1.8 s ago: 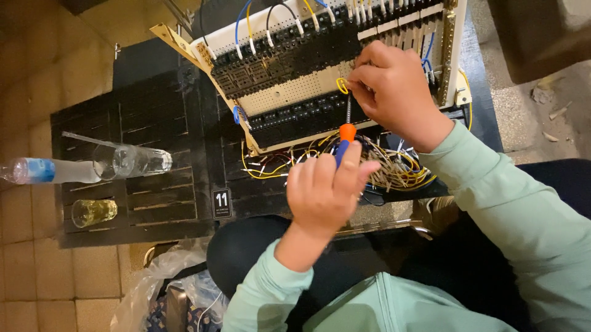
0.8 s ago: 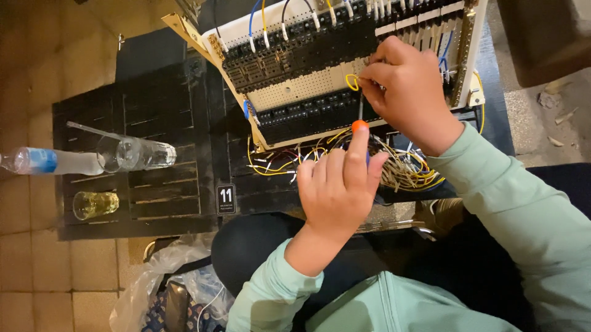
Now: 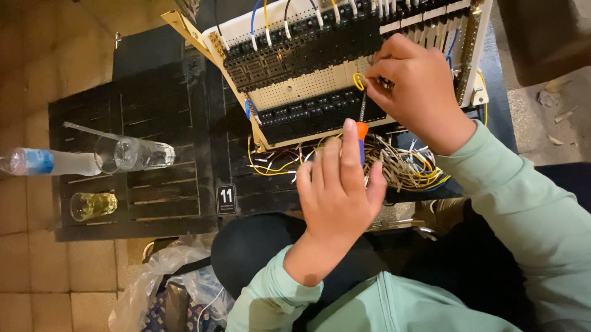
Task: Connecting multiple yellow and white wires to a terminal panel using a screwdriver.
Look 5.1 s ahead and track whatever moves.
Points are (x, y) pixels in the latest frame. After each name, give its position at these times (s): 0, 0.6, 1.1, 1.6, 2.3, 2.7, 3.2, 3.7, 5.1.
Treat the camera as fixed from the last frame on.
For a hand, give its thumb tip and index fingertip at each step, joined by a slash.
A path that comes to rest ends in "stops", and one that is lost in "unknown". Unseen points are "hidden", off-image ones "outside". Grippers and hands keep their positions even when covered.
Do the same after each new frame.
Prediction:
orange and blue screwdriver: (360, 132) (365, 135) (368, 134) (368, 133) (370, 135) (371, 135) (374, 129) (378, 133) (372, 129)
left hand: (378, 160)/(348, 127) (378, 162)/(371, 135) (403, 162)/(370, 131) (400, 162)/(367, 130) (384, 160)/(382, 138) (374, 173)/(382, 145) (390, 163)/(395, 147) (406, 176)/(391, 156) (386, 166)/(399, 161)
right hand: (367, 77)/(368, 78) (376, 74)/(366, 81) (369, 73)/(366, 78) (369, 73)/(364, 78) (358, 98)/(367, 81) (361, 75)/(363, 78) (367, 70)/(368, 77) (345, 93)/(368, 80) (366, 78)/(372, 84)

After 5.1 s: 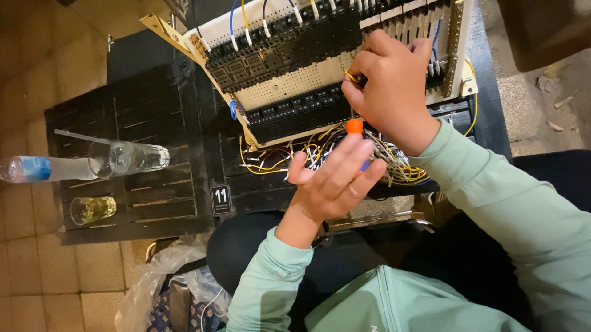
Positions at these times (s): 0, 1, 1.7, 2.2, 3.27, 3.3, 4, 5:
orange and blue screwdriver: (355, 128) (352, 128) (354, 126) (354, 124) (356, 129) (355, 128) (307, 112) (316, 98)
left hand: (370, 165)/(381, 161) (365, 165)/(390, 171) (372, 150)/(387, 155) (374, 165)/(386, 167) (366, 152)/(390, 158) (365, 154)/(391, 160) (307, 142)/(287, 130) (318, 125)/(308, 114)
right hand: (350, 75)/(356, 82) (349, 72)/(355, 77) (349, 72)/(354, 76) (349, 71)/(355, 76) (352, 72)/(355, 76) (351, 72)/(356, 76) (362, 88)/(344, 74) (356, 81)/(343, 73)

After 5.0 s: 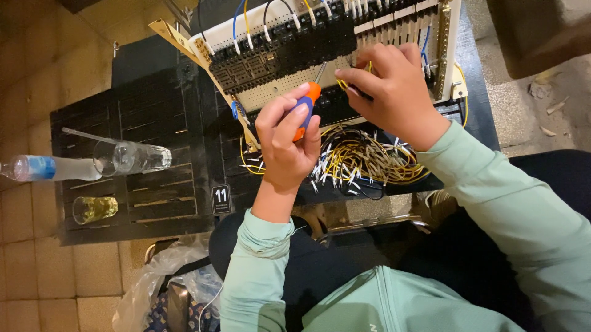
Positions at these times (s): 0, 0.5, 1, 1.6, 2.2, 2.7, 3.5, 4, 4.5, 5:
orange and blue screwdriver: (311, 94) (339, 90) (328, 86) (315, 116) (328, 169) (314, 178) (321, 156) (283, 175) (285, 170) (305, 170)
yellow wire with white ends: hidden hidden hidden hidden (360, 139) (377, 117) (371, 144) (341, 152) hidden hidden
left hand: (314, 120)/(304, 108) (366, 121)/(393, 115) (344, 106)/(338, 93) (326, 131)/(303, 124) (357, 171)/(365, 146) (353, 175)/(353, 144) (340, 144)/(342, 137) (304, 169)/(304, 168) (304, 165)/(305, 152) (323, 161)/(325, 148)
right hand: (350, 82)/(338, 73) (358, 90)/(357, 74) (328, 96)/(329, 77) (367, 86)/(349, 85) (377, 144)/(381, 141) (398, 131)/(405, 134) (405, 155)/(405, 149) (374, 138)/(377, 139) (414, 171)/(414, 175) (411, 163)/(416, 154)

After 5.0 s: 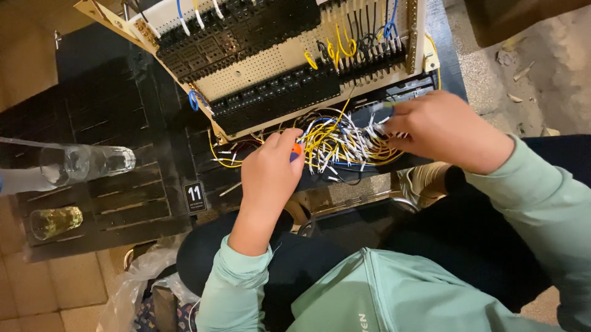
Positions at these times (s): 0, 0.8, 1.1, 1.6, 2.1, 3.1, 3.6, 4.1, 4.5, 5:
orange and blue screwdriver: (280, 160) (284, 159) (283, 159) (287, 157) (302, 157) (294, 150) (306, 153) (318, 172) (317, 176) (316, 165)
short red wire: hidden hidden hidden (373, 103) (356, 119) (341, 100) (332, 127) (334, 138) (336, 144) (335, 133)
bunch of loose wires: (344, 142) (346, 142) (345, 142) (346, 143) (349, 146) (304, 136) stops
left hand: (298, 149)/(299, 135) (307, 147)/(304, 135) (307, 146)/(305, 135) (309, 147)/(307, 134) (335, 147)/(326, 131) (328, 131)/(326, 117) (343, 145)/(336, 136) (348, 148)/(341, 147) (346, 151)/(339, 148) (342, 141)/(334, 141)
right hand: (389, 143)/(393, 133) (384, 143)/(391, 138) (372, 144)/(373, 137) (381, 102)/(378, 108) (362, 111)/(356, 116) (349, 98)/(338, 93) (333, 128)/(330, 119) (342, 142)/(338, 130) (345, 146)/(338, 136) (333, 125)/(332, 113)

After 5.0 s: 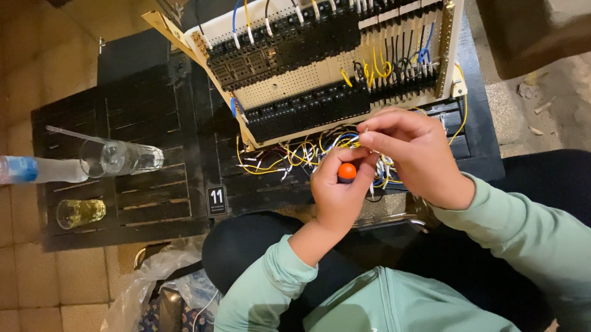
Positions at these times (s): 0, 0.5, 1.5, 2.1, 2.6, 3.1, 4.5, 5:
orange and blue screwdriver: (345, 176) (338, 171) (319, 89) (327, 89) (325, 86) (321, 76) (345, 72) (351, 82)
short red wire: (366, 148) (366, 147) (342, 103) (351, 103) (347, 95) (341, 84) hidden hidden
left hand: (372, 155)/(364, 154) (377, 162)/(365, 153) (336, 75)/(334, 78) (336, 74)/(335, 86) (341, 70)/(331, 81) (327, 92)/(306, 74) (344, 109)/(367, 86) (363, 114)/(385, 87)
right hand: (365, 139)/(365, 128) (363, 152)/(371, 135) (344, 111)/(341, 105) (350, 107)/(344, 107) (350, 101)/(345, 99) (350, 100)/(345, 97) (350, 98)/(348, 101) (350, 106)/(352, 105)

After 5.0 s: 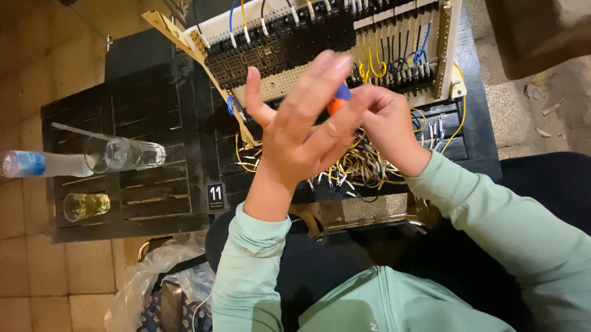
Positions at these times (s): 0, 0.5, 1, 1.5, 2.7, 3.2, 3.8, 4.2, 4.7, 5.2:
orange and blue screwdriver: (337, 83) (331, 79) (331, 76) (273, 134) (299, 97) (302, 90) (308, 93) (304, 93) stops
short red wire: hidden hidden hidden (332, 80) (326, 65) (322, 58) (332, 68) (332, 67) hidden hidden
left hand: (349, 115)/(370, 89) (326, 97)/(361, 91) (338, 102)/(360, 93) (272, 102)/(284, 91) (312, 81)/(314, 74) (314, 64)/(317, 58) (326, 68)/(330, 60) (323, 67)/(329, 61) (332, 83)/(332, 66) (324, 75)/(330, 60)
right hand: (344, 106)/(346, 105) (344, 102)/(343, 98) (344, 103)/(342, 99) (337, 103)/(333, 90) (335, 85)/(331, 74) (340, 69)/(334, 68) (340, 87)/(329, 75) (336, 73)/(334, 75) (337, 73)/(333, 73) (332, 68)/(335, 63)

